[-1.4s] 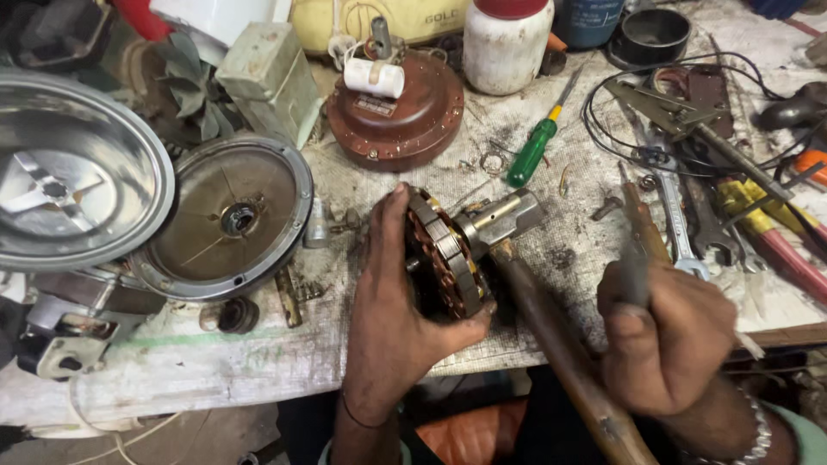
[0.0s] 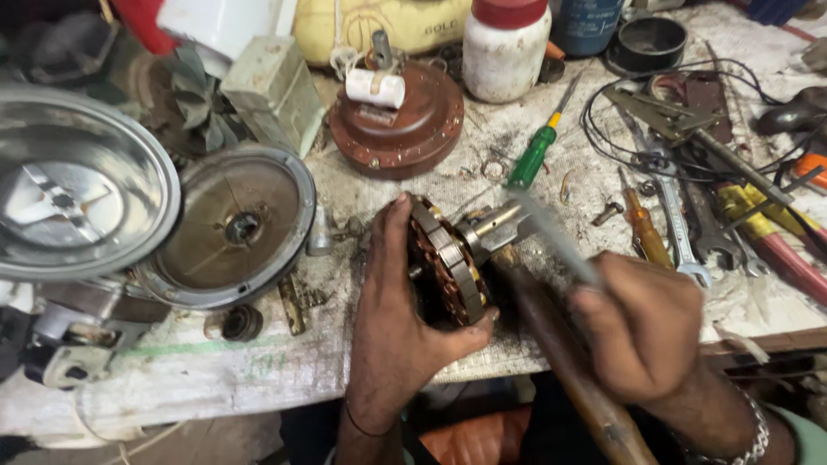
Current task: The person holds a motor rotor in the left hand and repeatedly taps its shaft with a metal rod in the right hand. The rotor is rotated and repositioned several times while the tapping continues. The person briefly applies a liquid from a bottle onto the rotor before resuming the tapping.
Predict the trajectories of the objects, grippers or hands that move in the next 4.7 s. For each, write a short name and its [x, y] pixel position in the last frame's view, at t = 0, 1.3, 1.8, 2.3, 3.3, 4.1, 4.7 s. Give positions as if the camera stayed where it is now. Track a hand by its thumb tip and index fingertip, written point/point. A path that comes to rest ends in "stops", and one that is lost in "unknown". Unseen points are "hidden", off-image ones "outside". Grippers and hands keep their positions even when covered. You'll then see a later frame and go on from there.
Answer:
metal rod: [562, 245] [507, 240] [497, 246] [545, 221] [517, 239] [591, 252] [612, 263]
left hand: [494, 321]/[401, 193] [487, 323]/[396, 195] [491, 320]/[399, 192] [484, 342]/[403, 209] [487, 314]/[386, 195] [488, 320]/[393, 196] [493, 319]/[390, 196]
right hand: [572, 284]/[575, 295] [537, 284]/[553, 296] [532, 294]/[549, 297] [559, 265]/[573, 291] [541, 284]/[545, 294] [587, 280]/[577, 290] [601, 293]/[589, 304]

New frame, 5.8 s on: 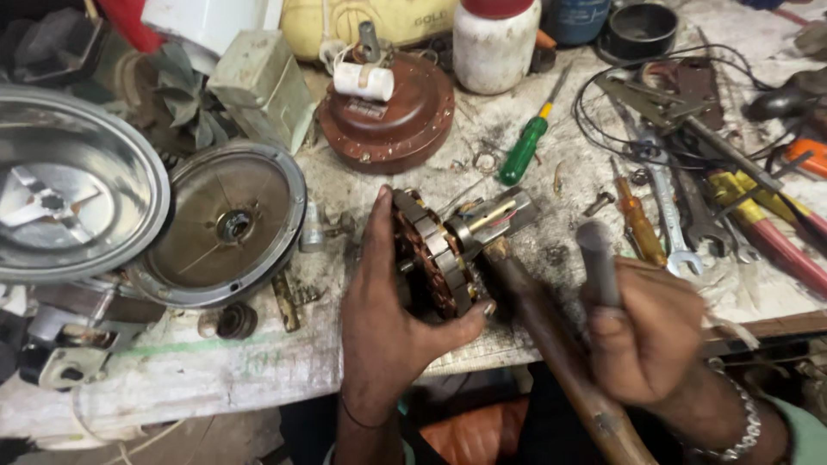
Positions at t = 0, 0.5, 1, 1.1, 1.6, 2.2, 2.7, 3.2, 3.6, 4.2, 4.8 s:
metal rod: [600, 267] [561, 250] [506, 242] [586, 265] [532, 242] [567, 222] [582, 188] [505, 236] [502, 239] [497, 243] [512, 228]
right hand: [596, 305]/[581, 303] [578, 288]/[573, 290] [541, 285]/[551, 283] [583, 285]/[572, 288] [563, 282]/[577, 293] [578, 257]/[580, 281] [594, 230]/[587, 275] [545, 274]/[556, 291] [571, 261]/[568, 280] [535, 291]/[546, 289] [551, 267]/[561, 269]

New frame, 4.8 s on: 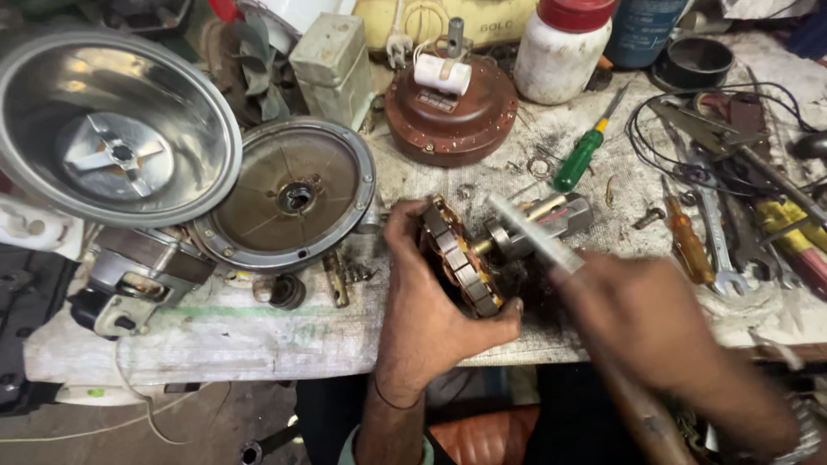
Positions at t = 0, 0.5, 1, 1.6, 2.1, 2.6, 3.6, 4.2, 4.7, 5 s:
motor rotor with copper windings and shaft: [463, 257] [459, 255] [460, 254] [458, 256] [459, 256] [462, 255] [467, 253] [486, 251] [478, 249] [466, 256]
metal rod: [539, 238] [532, 236] [524, 235] [591, 225] [568, 226] [540, 227] [675, 244] [639, 382] [729, 262] [672, 243]
hammer with wooden handle: [623, 391] [623, 391] [623, 391] [623, 391] [623, 391] [623, 391] [623, 391] [595, 320] [619, 305] [620, 307]
left hand: [517, 308]/[412, 197] [514, 303]/[408, 197] [515, 301]/[407, 200] [512, 303]/[407, 205] [515, 301]/[408, 202] [518, 302]/[408, 203] [524, 300]/[416, 201] [538, 305]/[435, 191] [526, 303]/[431, 193] [514, 307]/[416, 199]
right hand: [576, 280]/[583, 283] [558, 291]/[575, 292] [568, 290]/[583, 286] [624, 282]/[612, 261] [607, 267]/[621, 292] [595, 268]/[592, 271] [663, 315]/[640, 324] [684, 386]/[653, 358] [749, 323]/[690, 318] [709, 311]/[728, 338]

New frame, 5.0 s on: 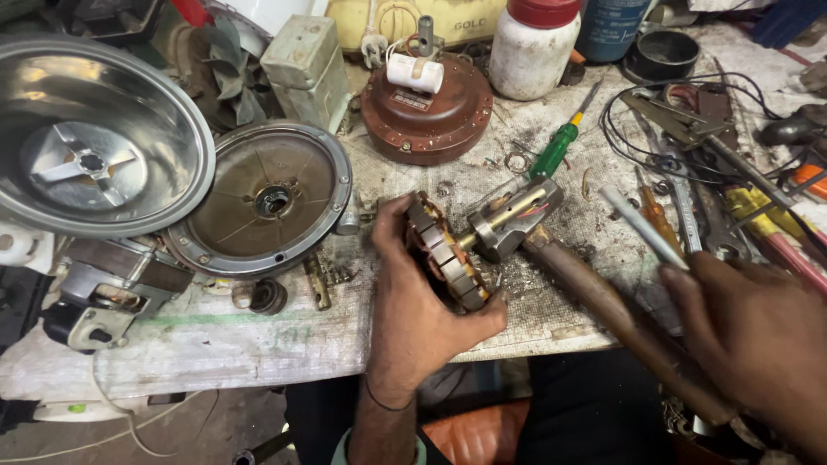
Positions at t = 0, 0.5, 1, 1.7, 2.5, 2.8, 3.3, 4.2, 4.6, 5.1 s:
motor rotor with copper windings and shaft: [450, 253] [433, 256] [441, 256] [435, 267] [422, 268] stops
metal rod: [647, 232] [602, 241] [599, 261] stops
blue plastic bottle: [610, 26] [610, 26] [610, 26] [610, 26] [610, 26] [610, 19] [537, 78] [494, 130] [488, 140] [465, 137]
left hand: [499, 302]/[397, 198] [476, 301]/[387, 203] [488, 305]/[394, 203] [487, 318]/[389, 217] [346, 241]/[379, 212] [356, 241]/[379, 212] [361, 239]/[383, 211] [357, 243]/[386, 210] stops
right hand: [689, 297]/[708, 323] [625, 275]/[659, 270] [653, 130]/[682, 118] [482, 165]/[496, 138] [524, 133]/[544, 88] [562, 80]/[591, 25] [579, 123]/[592, 17] [553, 181]/[519, 111] [549, 184]/[510, 121] [540, 179]/[536, 67]

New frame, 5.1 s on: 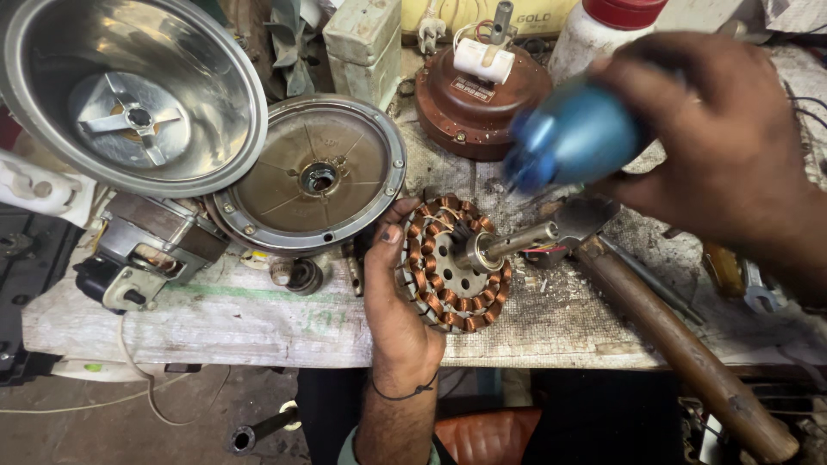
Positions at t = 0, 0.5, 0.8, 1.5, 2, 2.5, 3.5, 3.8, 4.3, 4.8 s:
motor rotor with copper windings and shaft: [457, 262] [459, 264] [458, 265] [458, 266] [464, 263] [482, 263] [497, 255] [497, 253] [504, 245] [509, 240]
metal rod: [651, 279] [651, 279] [651, 279] [651, 279] [651, 279] [651, 279] [651, 279] [651, 279] [651, 279] [636, 260]
blue plastic bottle: [592, 127] [750, 17] [686, 36] [683, 46] stops
left hand: [390, 233]/[419, 204] [404, 238]/[416, 202] [399, 240]/[413, 202] [400, 243]/[413, 204] [414, 240]/[421, 201] [468, 262]/[449, 192] [507, 283]/[472, 190] [512, 275]/[470, 190] [527, 270]/[471, 189] [531, 257]/[473, 177]
right hand: [586, 187]/[605, 69] [677, 41]/outside [657, 43]/outside [641, 44]/[681, 5] [687, 31]/outside [524, 282]/[503, 237] [541, 271]/[529, 218] [544, 272]/[530, 210] [625, 219]/[644, 199] [651, 309]/[670, 299]

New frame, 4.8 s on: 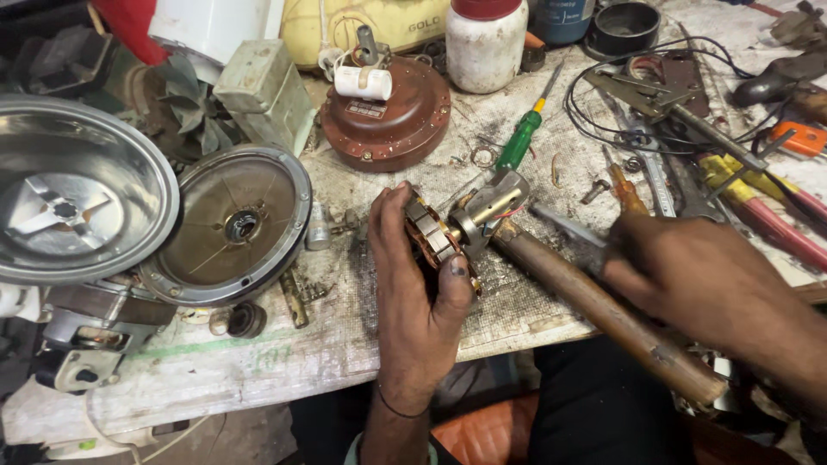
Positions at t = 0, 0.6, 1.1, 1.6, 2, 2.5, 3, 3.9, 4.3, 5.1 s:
motor rotor with copper windings and shaft: [443, 240] [449, 240] [448, 240] [445, 242] [416, 250] [426, 254] [420, 254] [425, 259] [457, 261] [435, 272]
metal rod: [575, 230] [681, 294] [631, 295] [621, 435] [578, 348] [527, 244] [478, 145] [507, 122] [625, 114] [564, 191]
hammer with wooden handle: [575, 288] [569, 289] [551, 301] [548, 300] [626, 179] [574, 130] [583, 119] [487, 169] stops
left hand: [461, 253]/[400, 188] [468, 263]/[407, 190] [469, 258]/[407, 188] [482, 268]/[405, 190] [453, 284]/[375, 196] [463, 281]/[392, 195] [456, 282]/[384, 202] [459, 294]/[392, 202] [492, 295]/[432, 201] [461, 309]/[412, 217]
right hand: [620, 270]/[639, 257] [645, 350]/[652, 348] [662, 358]/[641, 351] [645, 399]/[637, 380] outside/[814, 83] [655, 31]/[646, 51] [526, 160]/[541, 169] [565, 149]/[549, 174] [682, 165]/[650, 189] [529, 294]/[552, 227]

